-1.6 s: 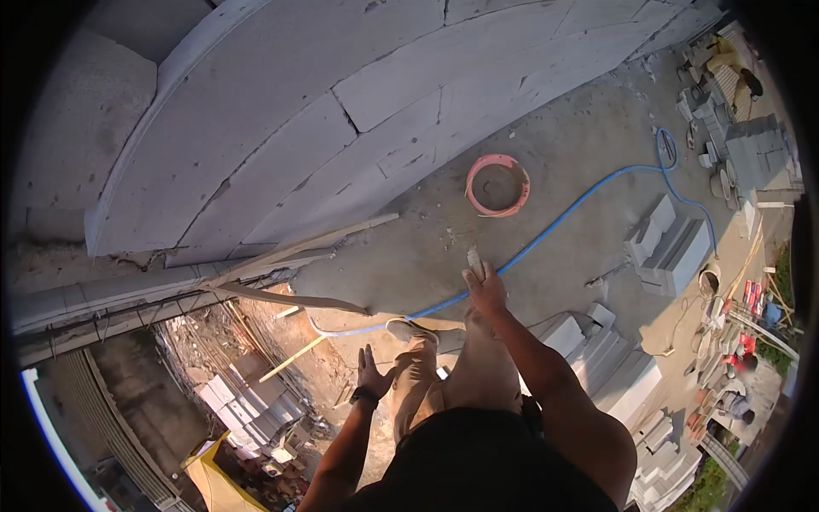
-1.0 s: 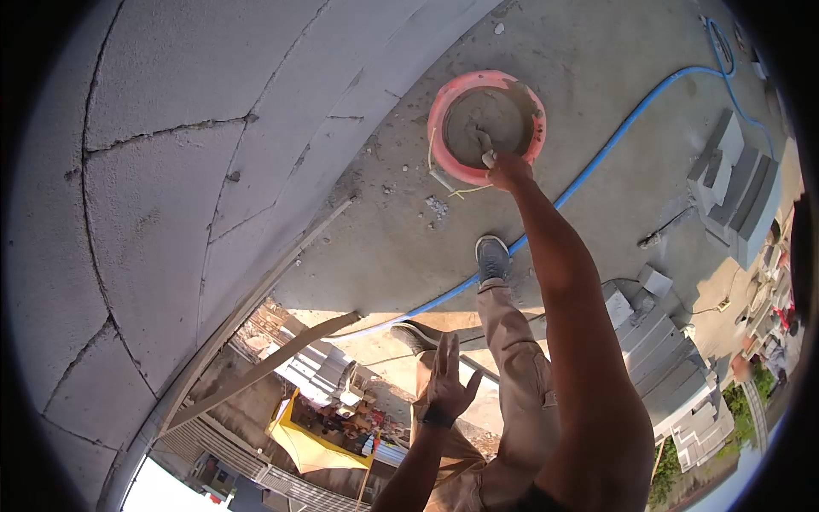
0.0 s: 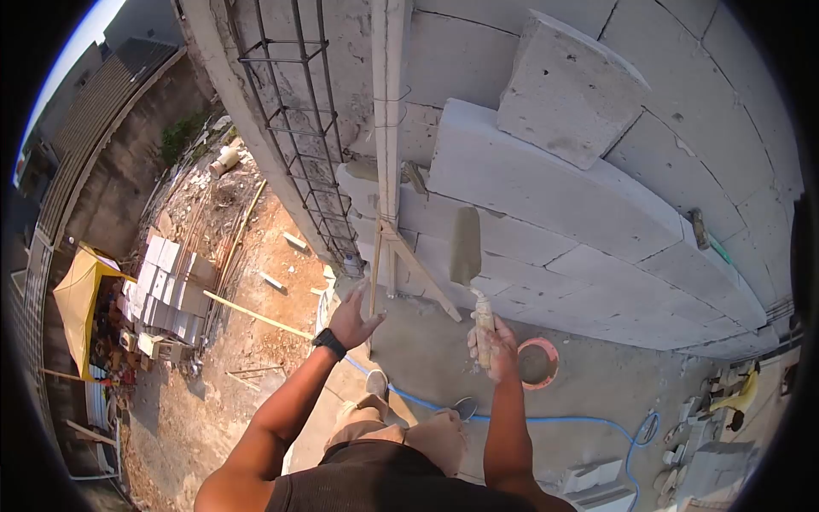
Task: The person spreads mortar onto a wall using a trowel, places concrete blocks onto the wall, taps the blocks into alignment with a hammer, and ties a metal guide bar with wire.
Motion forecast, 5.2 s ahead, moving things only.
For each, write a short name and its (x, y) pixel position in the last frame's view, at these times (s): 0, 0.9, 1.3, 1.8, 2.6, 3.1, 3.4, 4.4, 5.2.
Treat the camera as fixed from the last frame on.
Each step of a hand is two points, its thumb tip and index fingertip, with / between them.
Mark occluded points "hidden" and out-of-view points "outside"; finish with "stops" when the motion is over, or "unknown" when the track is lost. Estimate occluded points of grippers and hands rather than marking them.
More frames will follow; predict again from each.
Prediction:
mortar trowel: (473, 282) (421, 192) (428, 230) (323, 136) (272, 164) (409, 208) (423, 233) (411, 212) (498, 394)
left hand: (383, 317)/(366, 278) (369, 332)/(354, 302) (384, 287)/(368, 252) (414, 222)/(376, 170) (402, 234)/(374, 184) (412, 254)/(388, 207) (413, 269)/(389, 224) (409, 272)/(389, 229) (451, 329)/(441, 276)
right hand: (482, 327)/(475, 316) (469, 220)/(434, 211) (507, 285)/(466, 274) (505, 119)/(510, 123) (523, 167)/(524, 171) (473, 228)/(451, 233) (479, 263)/(460, 261) (432, 267)/(443, 231) (483, 402)/(493, 403)

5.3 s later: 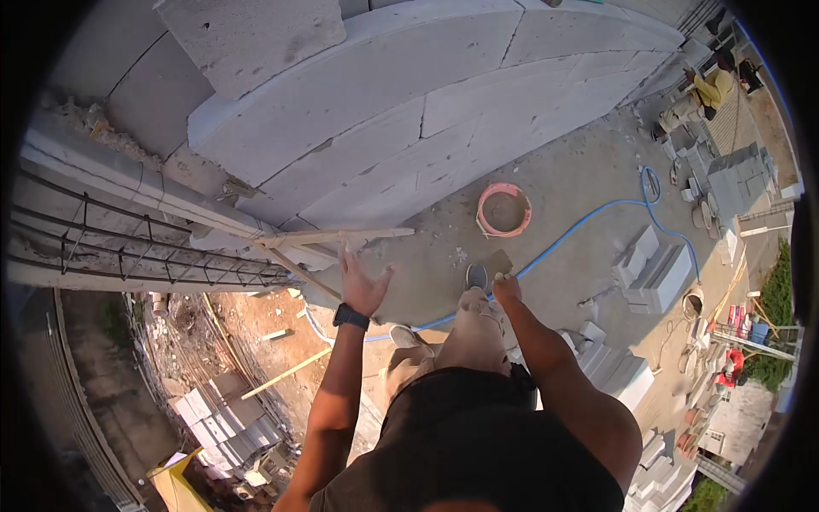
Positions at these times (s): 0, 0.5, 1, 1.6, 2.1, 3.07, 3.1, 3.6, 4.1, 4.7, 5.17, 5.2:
mortar trowel: (499, 269) (500, 235) (508, 229) (539, 204) hidden hidden hidden hidden hidden hidden hidden hidden
small cut concrete block: (253, 36) (253, 36) (253, 36) (253, 36) (221, 15) (107, 156) (108, 159) (125, 172) (158, 181) (178, 181) (186, 183) (185, 184)
left hand: (391, 266)/(347, 232) (441, 175)/(420, 133) (443, 156)/(397, 129) (351, 107)/(268, 106) (204, 226)/(152, 242) (132, 239)/(126, 204) (133, 239)/(127, 206) (146, 245)/(141, 222) (181, 239)/(165, 233) (196, 229)/(181, 233) (205, 230)/(188, 235) (205, 230)/(189, 235)
right hand: (492, 280)/(500, 276) (504, 242)/(505, 236) (535, 125)/(533, 115) unknown

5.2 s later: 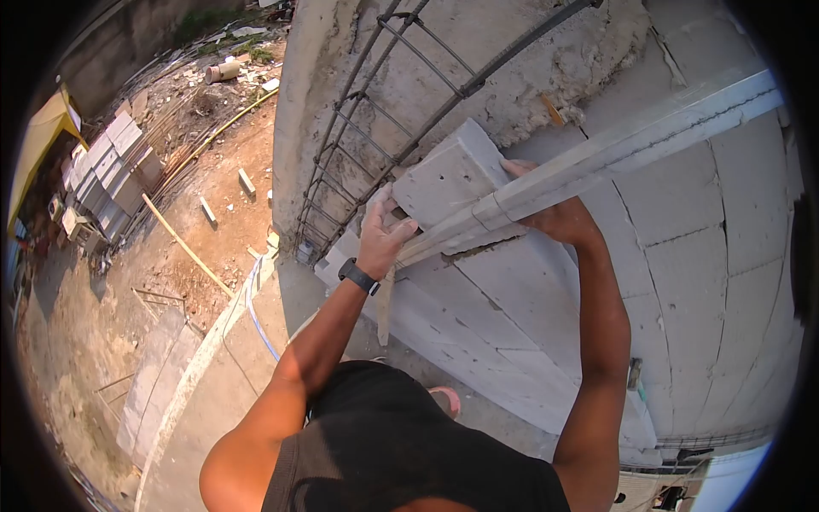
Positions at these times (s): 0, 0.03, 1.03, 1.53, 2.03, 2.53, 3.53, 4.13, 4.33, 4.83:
left hand: (414, 221)/(389, 184) (413, 220)/(389, 184) (403, 213)/(389, 196) (399, 214)/(387, 195) stops
right hand: (515, 222)/(507, 166) (515, 222)/(507, 167) (516, 226)/(504, 177) (516, 226)/(503, 179) (513, 225)/(502, 177) (512, 227)/(502, 178) (528, 218)/(534, 209) stops

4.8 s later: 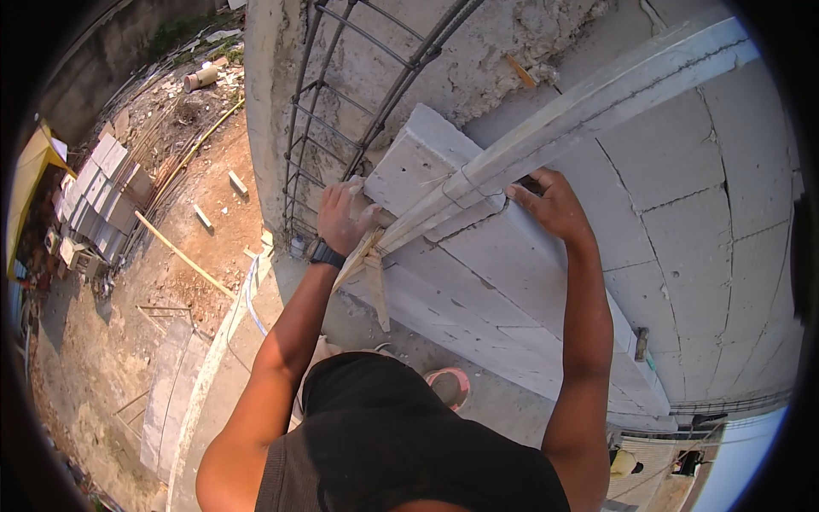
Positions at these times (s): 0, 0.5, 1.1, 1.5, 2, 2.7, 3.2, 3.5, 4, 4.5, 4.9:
small cut concrete block: (430, 172) (428, 171) (429, 173) (434, 173) (436, 173) (449, 172) stops
left hand: (375, 207)/(361, 184) (376, 207)/(361, 185) (373, 208)/(360, 179) (375, 207)/(362, 182) (375, 207)/(362, 182) (433, 207)/(423, 179) (448, 202)/(430, 182) (450, 203)/(432, 185) (460, 205)/(442, 176) (445, 205)/(432, 170) (445, 195)/(432, 166)
right hand: (508, 191)/(512, 182) (507, 191)/(513, 183) (508, 192)/(513, 179) (510, 193)/(511, 171) (508, 191)/(507, 170) (544, 286)/(557, 273) (579, 313)/(587, 304) (573, 316)/(579, 307) (543, 296)/(554, 281) (502, 273)/(521, 253) (501, 269)/(519, 250)

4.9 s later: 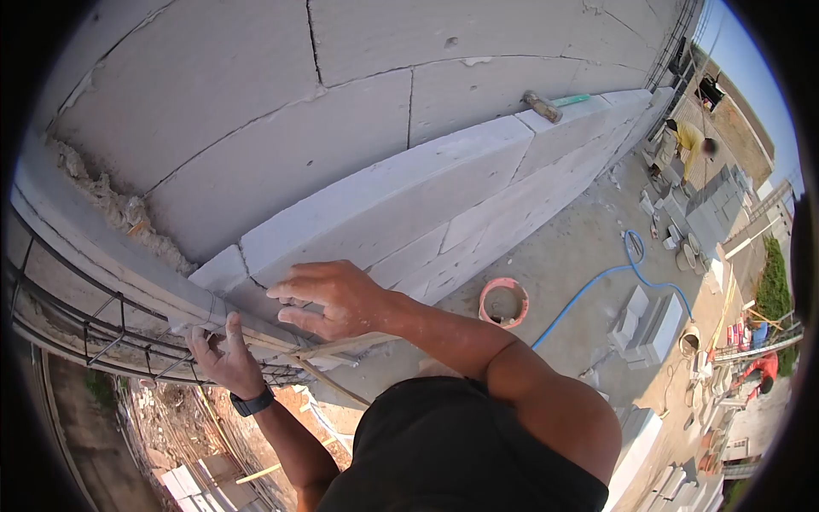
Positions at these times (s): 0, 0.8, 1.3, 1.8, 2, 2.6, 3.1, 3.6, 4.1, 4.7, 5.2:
left hand: (231, 316)/(207, 317) (213, 312)/(203, 312) (211, 311)/(200, 309) (213, 312)/(198, 314) (218, 318)/(203, 319) (219, 315)/(201, 320) (225, 314)/(210, 342) (224, 317)/(207, 315) stops
right hand: (286, 320)/(275, 293) (272, 324)/(258, 299) (278, 329)/(266, 306) (286, 339)/(276, 316) (298, 335)/(287, 314) (312, 342)/(296, 325) (310, 345)/(297, 327) (297, 327)/(276, 304) (276, 319)/(254, 282) (269, 325)/(248, 278) (268, 325)/(247, 278)

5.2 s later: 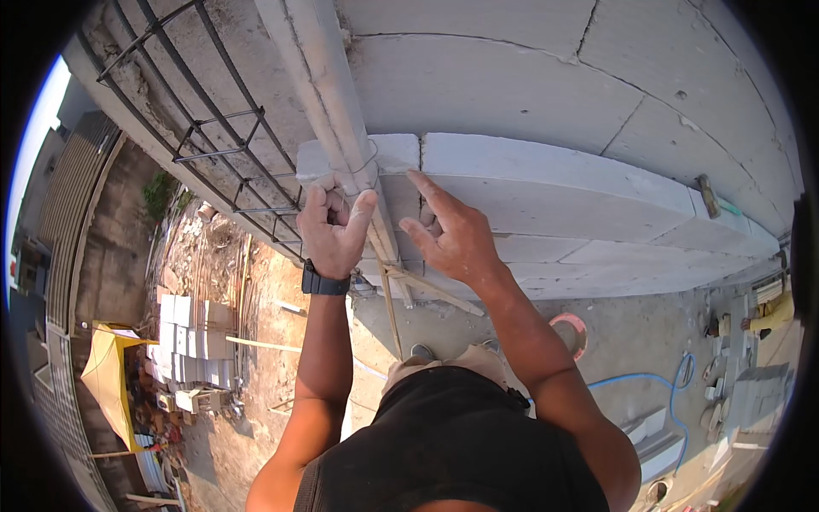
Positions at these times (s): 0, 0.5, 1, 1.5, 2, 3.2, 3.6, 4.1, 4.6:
left hand: (373, 196)/(346, 184) (364, 196)/(348, 185) (359, 195)/(348, 198) (363, 198)/(342, 190) (361, 200)/(345, 188) (355, 186)/(345, 173) (358, 185)/(349, 182) (362, 185)/(354, 161) (364, 185)/(358, 155)
right hand: (407, 227)/(416, 172) (406, 230)/(415, 169) (401, 226)/(409, 166) (396, 227)/(402, 169) (394, 229)/(399, 170) (401, 237)/(404, 175) (381, 217)/(386, 164) (366, 200)/(374, 164) (366, 195)/(377, 165)

